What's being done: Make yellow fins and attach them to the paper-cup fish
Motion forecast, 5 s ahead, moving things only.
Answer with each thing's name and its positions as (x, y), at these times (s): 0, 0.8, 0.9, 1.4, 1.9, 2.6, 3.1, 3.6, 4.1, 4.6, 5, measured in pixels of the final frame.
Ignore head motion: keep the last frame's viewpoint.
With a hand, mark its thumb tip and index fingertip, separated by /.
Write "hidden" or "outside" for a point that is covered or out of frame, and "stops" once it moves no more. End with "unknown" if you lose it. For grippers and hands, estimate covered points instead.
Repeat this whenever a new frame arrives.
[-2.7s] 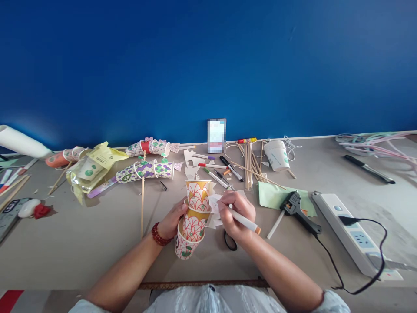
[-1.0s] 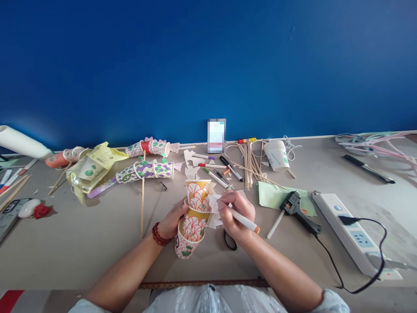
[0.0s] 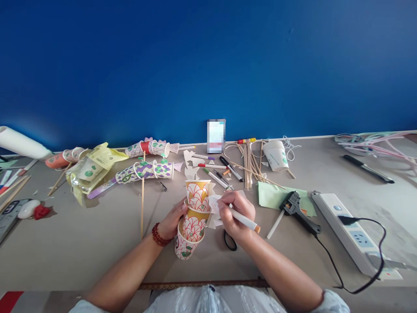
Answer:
paper-cup fish with red scales and yellow bands: (194, 223) (195, 223) (195, 222) (191, 219) (188, 215) (193, 220) (213, 216) (207, 211) (204, 194) (206, 199) (204, 201)
white marker with orange-yellow end: (240, 217) (246, 223) (247, 224) (244, 209) (236, 200) (220, 208) (225, 203) (230, 198) (220, 208) hidden hidden
left hand: (189, 203)/(202, 201) (189, 203)/(202, 200) (189, 202)/(202, 199) (186, 199)/(200, 197) (185, 202)/(192, 189) (205, 219)/(196, 195) (194, 210)/(207, 203) (198, 219)/(207, 203) (201, 214)/(193, 193) (200, 215)/(198, 194) (194, 209)/(199, 195)
right hand: (223, 202)/(224, 211) (224, 204)/(225, 212) (226, 204)/(226, 208) (235, 199)/(228, 190) (219, 203)/(226, 183) (203, 221)/(214, 186) (232, 210)/(226, 176) (227, 206)/(227, 176) (211, 212)/(212, 183) (211, 204)/(212, 185) (210, 204)/(209, 188)

